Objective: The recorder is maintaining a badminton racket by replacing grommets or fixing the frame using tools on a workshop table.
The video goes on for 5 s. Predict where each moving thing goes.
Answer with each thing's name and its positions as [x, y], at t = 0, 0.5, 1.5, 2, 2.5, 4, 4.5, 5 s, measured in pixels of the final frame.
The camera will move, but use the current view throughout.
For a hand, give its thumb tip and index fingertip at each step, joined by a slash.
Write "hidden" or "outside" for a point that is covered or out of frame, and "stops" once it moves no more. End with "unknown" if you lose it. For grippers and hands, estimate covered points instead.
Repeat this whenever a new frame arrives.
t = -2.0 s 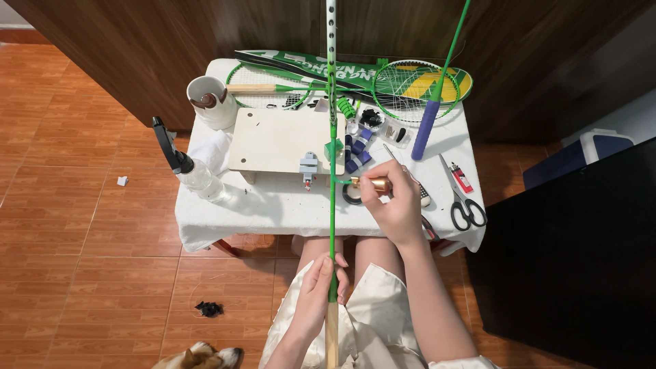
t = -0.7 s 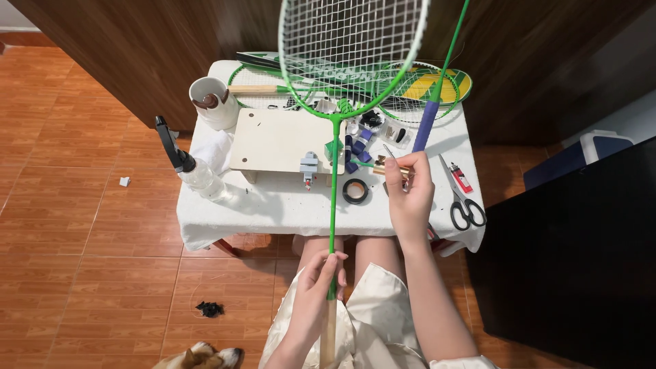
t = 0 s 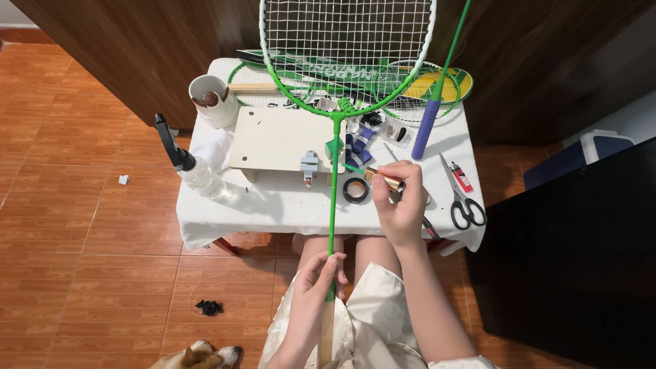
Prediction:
gold nail polish cap with green brush: [380, 178] [381, 179] [382, 177] [378, 189] [386, 185] [383, 181] [396, 178] [373, 181]
left hand: [332, 259]/[345, 257] [334, 262]/[342, 256] [332, 262]/[340, 261] [328, 261]/[344, 267] [329, 261]/[347, 268] [326, 261]/[345, 277] [327, 260]/[344, 263] [325, 257]/[343, 266]
right hand: [375, 177]/[386, 172] [377, 178]/[388, 172] [380, 174]/[389, 170] [373, 183]/[384, 181] [382, 181]/[392, 181] [379, 179]/[389, 177] [396, 181]/[405, 173] [371, 186]/[375, 173]

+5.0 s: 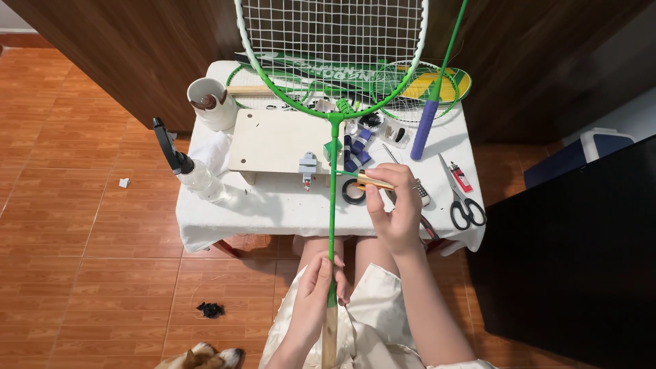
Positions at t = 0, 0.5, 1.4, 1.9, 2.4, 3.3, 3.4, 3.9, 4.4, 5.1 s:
green and white badminton racket with bare wooden handle: [334, 154] [333, 153] [332, 154] [332, 155] [335, 156] [335, 156] [333, 156] [333, 156] [320, 160] [301, 157]
gold nail polish cap with green brush: [371, 180] [370, 180] [378, 173] [375, 176] [370, 177] [381, 171] [378, 178] [373, 178] [389, 157] [340, 128]
left hand: [324, 257]/[342, 266] [324, 258]/[340, 266] [323, 258]/[340, 268] [328, 261]/[342, 262] [329, 260]/[342, 262] [328, 260]/[342, 263] [327, 260]/[341, 263] [324, 258]/[340, 264] [319, 255]/[338, 264] [313, 251]/[331, 251]
right hand: [369, 186]/[373, 173] [368, 185]/[373, 172] [379, 167]/[381, 173] [368, 171]/[381, 177] [364, 174]/[379, 179] [374, 167]/[385, 174] [369, 171]/[380, 177] [367, 172]/[378, 178] [384, 164]/[392, 151] [333, 127]/[347, 127]

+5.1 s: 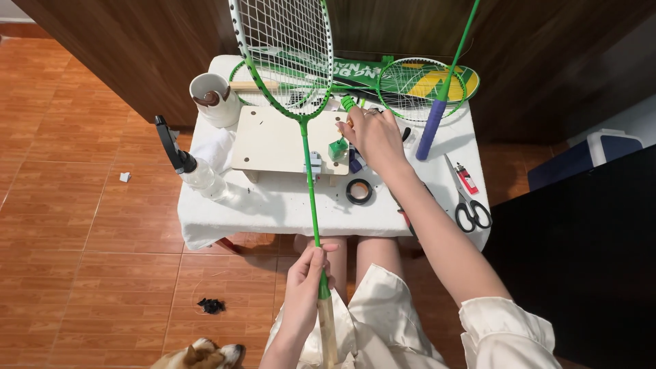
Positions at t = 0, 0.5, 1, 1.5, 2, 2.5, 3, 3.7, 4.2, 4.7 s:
green and white badminton racket with bare wooden handle: [308, 155] [307, 154] [306, 156] [306, 156] [307, 157] [323, 157] [328, 157] stops
gold nail polish cap with green brush: [347, 125] [345, 126] [345, 127] [348, 125] [375, 123] [360, 179] [364, 179] [369, 175] [370, 177] [374, 185]
left hand: [319, 250]/[336, 250] [321, 249]/[337, 250] [320, 250]/[337, 251] [320, 251]/[336, 252] [321, 250]/[337, 253] [323, 250]/[342, 250] [327, 251]/[346, 251] [333, 255]/[347, 249] stops
right hand: [340, 124]/[354, 125] [333, 127]/[351, 126] [332, 130]/[348, 127] [334, 130]/[352, 129] [375, 120]/[379, 122] [359, 181]/[364, 171] [363, 180]/[368, 171] [370, 173]/[369, 166] [371, 173]/[371, 169] [375, 177]/[371, 179]

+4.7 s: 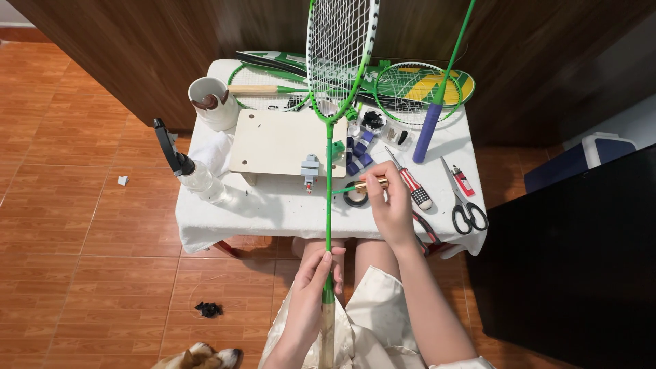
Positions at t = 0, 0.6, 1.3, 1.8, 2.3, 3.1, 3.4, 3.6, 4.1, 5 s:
green and white badminton racket with bare wooden handle: [329, 157] [343, 157] [350, 154] [349, 155] [352, 154] [352, 150] [353, 150] [349, 149] [328, 150] [339, 150]
gold nail polish cap with green brush: [369, 184] [392, 183] [395, 191] [381, 195] [383, 196] [389, 197] [385, 197] [393, 197] [383, 197] [377, 196]
left hand: [327, 255]/[343, 252] [338, 259]/[342, 244] [341, 263]/[338, 240] [342, 264]/[338, 241] [342, 264]/[339, 242] [340, 263]/[339, 241] [340, 263]/[340, 241] [338, 262]/[339, 241] [329, 259]/[344, 250] [336, 260]/[342, 240]
right hand: [370, 176]/[367, 178] [393, 186]/[395, 178] [397, 190]/[400, 184] [378, 194]/[383, 188] [382, 194]/[386, 189] [387, 196]/[391, 191] [385, 196]/[388, 191] [392, 195]/[395, 190] [383, 196]/[385, 189] [377, 196]/[381, 189]

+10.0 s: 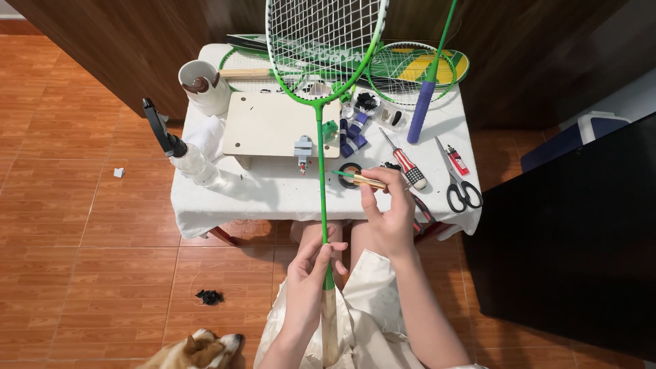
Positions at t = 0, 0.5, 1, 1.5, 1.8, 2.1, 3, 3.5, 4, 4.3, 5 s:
gold nail polish cap with green brush: [366, 180] [361, 182] [358, 183] [360, 180] [371, 182] [384, 185] [361, 186] [362, 185] [369, 182] stops
left hand: [328, 248]/[334, 230] [326, 248]/[332, 231] [328, 247]/[331, 230] [327, 247]/[330, 229] [325, 245]/[332, 228] [325, 243]/[341, 233] [338, 249]/[346, 232] stops
right hand: [363, 187]/[367, 174] [358, 187]/[363, 175] [356, 186]/[360, 174] [358, 184]/[361, 172] [371, 183]/[372, 174] [381, 191]/[385, 178] [361, 188]/[365, 178] [362, 187]/[367, 176] [369, 185]/[372, 176] stops

